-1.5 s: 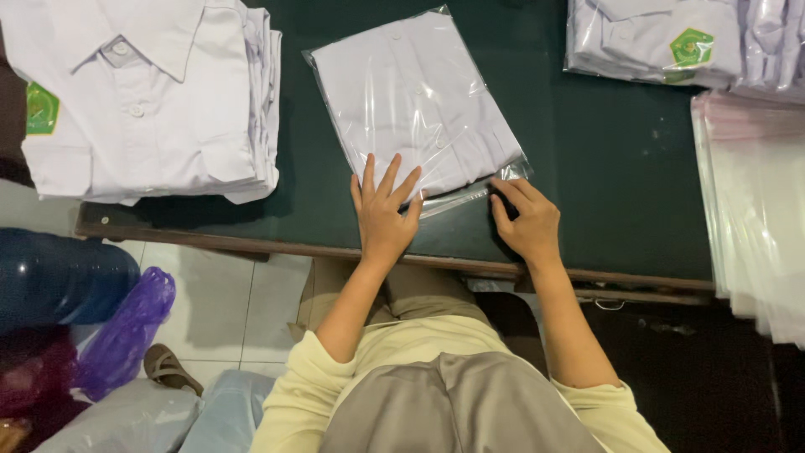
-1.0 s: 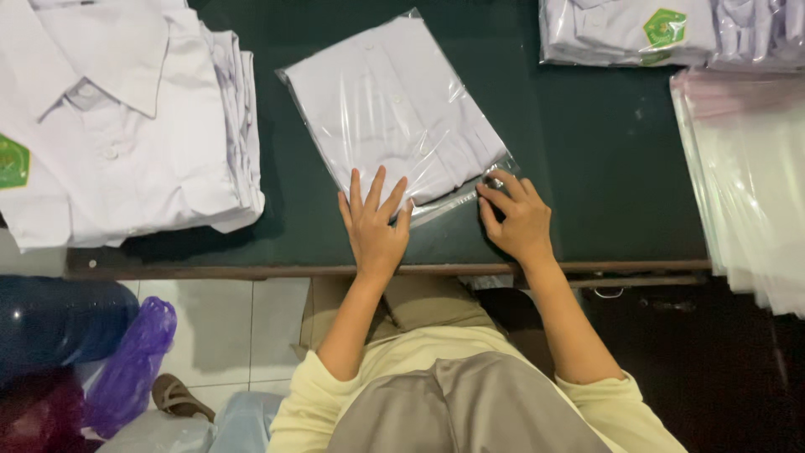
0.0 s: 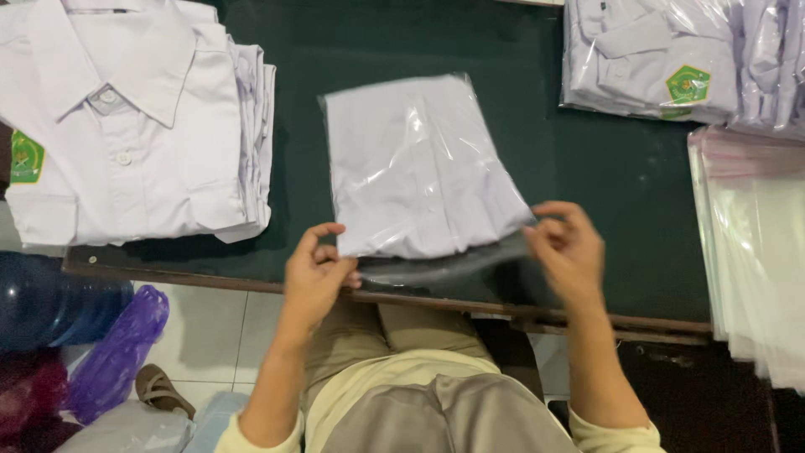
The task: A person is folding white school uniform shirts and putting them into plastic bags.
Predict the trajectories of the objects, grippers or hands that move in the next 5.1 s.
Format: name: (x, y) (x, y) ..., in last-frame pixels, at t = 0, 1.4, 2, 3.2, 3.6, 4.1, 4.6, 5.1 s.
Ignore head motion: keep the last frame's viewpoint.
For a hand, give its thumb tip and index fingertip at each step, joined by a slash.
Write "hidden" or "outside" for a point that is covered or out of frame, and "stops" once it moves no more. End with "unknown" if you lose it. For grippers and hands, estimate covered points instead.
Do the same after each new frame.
white shirt in clear plastic bag: (421, 172) (416, 170) (415, 165) (429, 191) (414, 189) (420, 195) (423, 179) (413, 176)
left hand: (354, 270)/(341, 239) (443, 269)/(454, 244) (455, 258)/(475, 244) (448, 290)/(462, 286) (443, 291)/(452, 287) (451, 325)/(448, 292) (458, 314)/(456, 275) (461, 306)/(453, 271)
right hand: (531, 240)/(542, 218) (479, 259)/(481, 228) (472, 280)/(478, 243) (474, 310)/(478, 301) (475, 309)/(472, 295) (513, 308)/(487, 298) (529, 302)/(488, 278) (516, 273)/(506, 277)

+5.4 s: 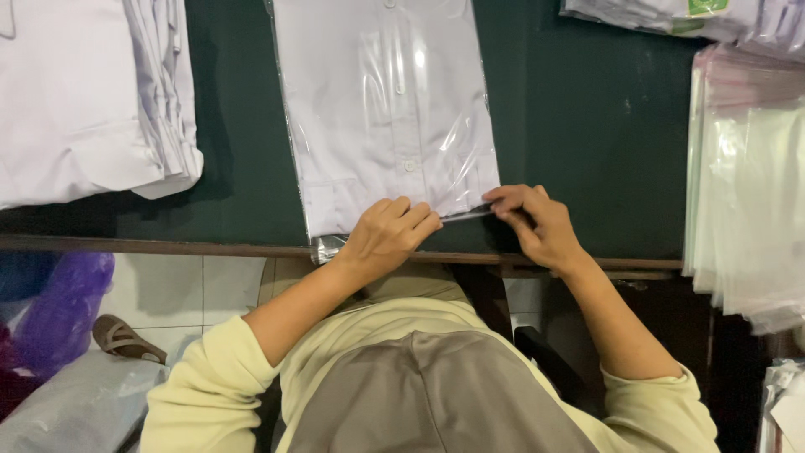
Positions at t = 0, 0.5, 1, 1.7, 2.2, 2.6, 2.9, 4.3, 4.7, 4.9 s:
white shirt in clear plastic bag: (387, 113) (384, 109) (384, 107) (386, 103) (388, 105) (389, 107) (411, 162) (529, 52) outside outside
left hand: (438, 233)/(430, 228) (445, 206)/(431, 212) (440, 233)/(423, 211) (339, 230)/(321, 243) (334, 229)/(325, 225) (336, 261)/(341, 230) (337, 293)/(346, 275) outside outside outside
right hand: (500, 217)/(500, 221) (492, 216)/(487, 206) (467, 214)/(460, 175) (468, 217)/(459, 178) (471, 222)/(459, 187) (467, 244)/(457, 198) (475, 293)/(464, 255) outside outside outside

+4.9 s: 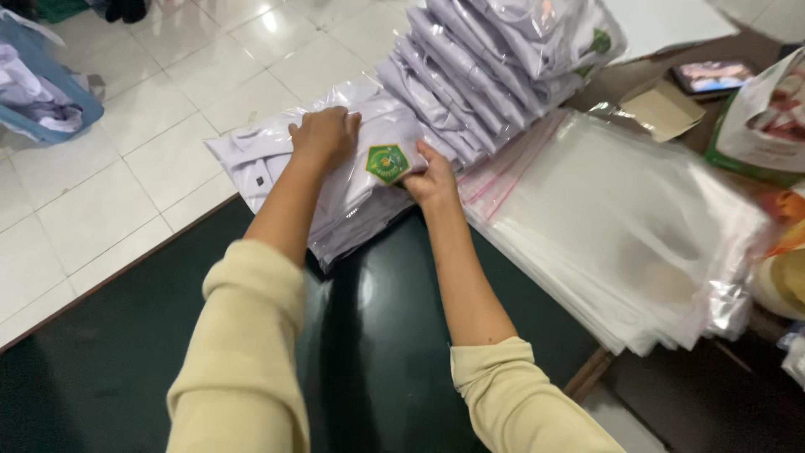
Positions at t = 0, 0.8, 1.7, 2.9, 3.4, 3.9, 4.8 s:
white shirt in clear plastic bag: (330, 157) (344, 157) (340, 154) (151, 281) (384, 130) (375, 134) (360, 141)
left hand: (357, 114)/(343, 117) (287, 168)/(247, 175) (292, 177)/(243, 168) (117, 334)/(47, 365) (359, 278)/(320, 242) outside outside
right hand: (417, 137)/(406, 144) (435, 128)/(433, 129) (394, 137)/(426, 101) (206, 246)/(205, 200) (400, 110)/(440, 61) unknown

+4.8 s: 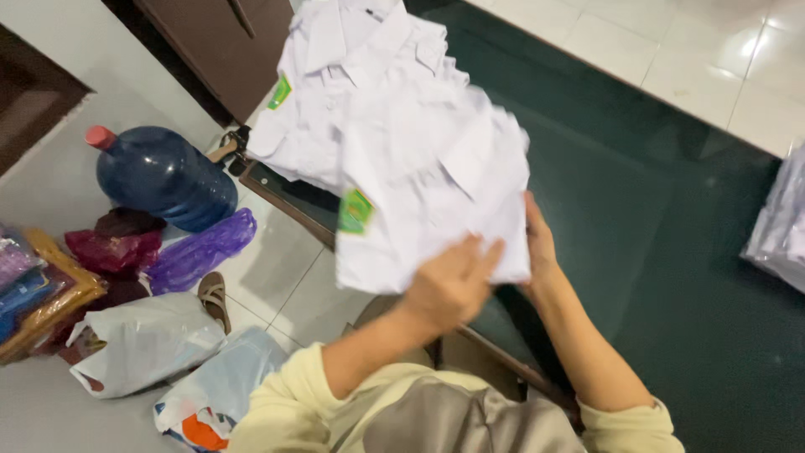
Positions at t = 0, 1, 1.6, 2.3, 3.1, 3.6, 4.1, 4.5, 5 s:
folded white shirt with green badge: (430, 189) (601, 277) (592, 283) (576, 279) (590, 285) (581, 280) stops
left hand: (494, 278)/(501, 247) (535, 286)/(525, 298) (520, 293)/(511, 305) (520, 250)/(499, 262) (571, 200)/(561, 190) (517, 222)/(502, 216) (523, 228)/(507, 225) (511, 224)/(512, 211) (550, 238)/(540, 219)
right hand: (524, 210)/(479, 220) (566, 319)/(612, 282) (616, 308)/(614, 311) (637, 189)/(642, 194) (597, 188)/(614, 188) (663, 217)/(668, 225) (649, 224)/(660, 231) (655, 226)/(664, 222) (647, 225)/(663, 227)

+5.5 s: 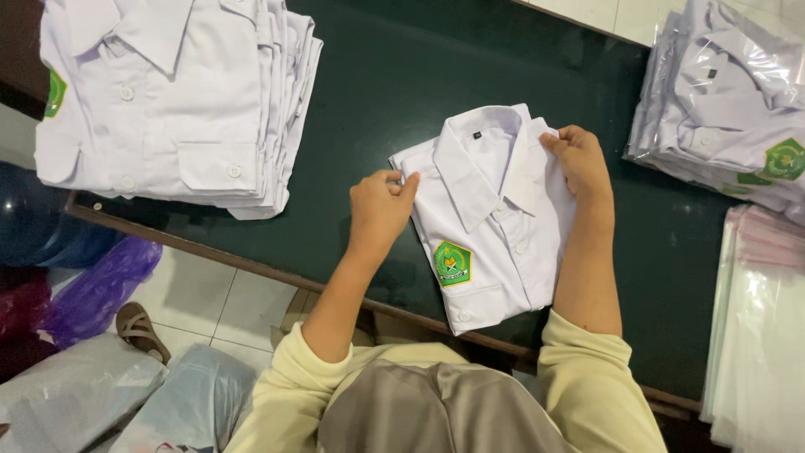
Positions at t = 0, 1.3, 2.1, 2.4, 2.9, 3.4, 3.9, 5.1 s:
left hand: (418, 183)/(401, 184) (418, 158)/(451, 158) (411, 147)/(461, 145) (417, 151)/(435, 138) (436, 172)/(412, 167) (420, 179)/(411, 170) (412, 179)/(408, 166) (485, 245)/(476, 194)
right hand: (548, 144)/(552, 147) (459, 162)/(466, 163) (461, 157)/(455, 146) (449, 160)/(451, 153) (441, 163)/(445, 154) (430, 249)/(467, 217) (433, 263)/(452, 236) (487, 302)/(486, 273)

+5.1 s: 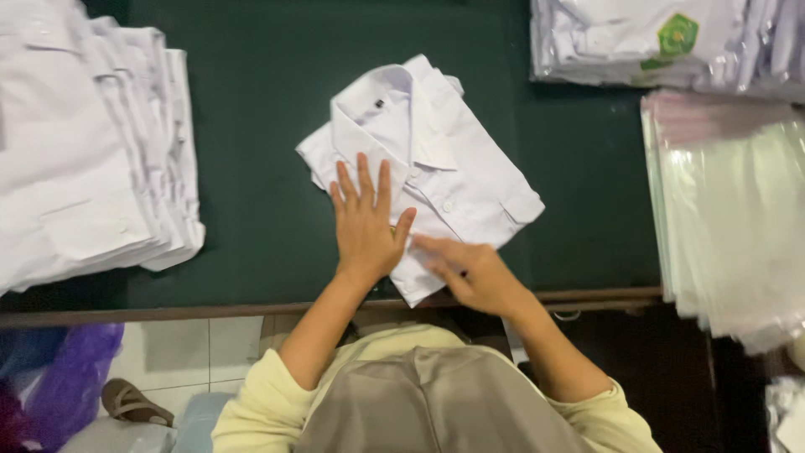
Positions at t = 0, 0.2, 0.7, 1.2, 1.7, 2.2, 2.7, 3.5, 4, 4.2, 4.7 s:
empty clear plastic bag: hidden hidden hidden hidden hidden (772, 209) (755, 215) (758, 222) (741, 211) (597, 191) (372, 198)
left hand: (414, 216)/(387, 168) (433, 245)/(392, 171) (395, 237)/(394, 195) (387, 249)/(374, 185) (393, 236)/(363, 178) (352, 229)/(340, 202) (318, 231)/(315, 214) (315, 229)/(319, 218) (329, 241)/(327, 230) (401, 276)/(394, 220) (310, 238)/(326, 223)
right hand: (428, 273)/(419, 245) (458, 248)/(496, 197) (419, 299)/(431, 242) (384, 281)/(387, 264) (393, 299)/(397, 258) (630, 224)/(639, 225) (730, 246)/(732, 247) (774, 260)/(776, 245) (655, 222)/(653, 207) (483, 222)/(475, 224) (418, 315)/(405, 244)

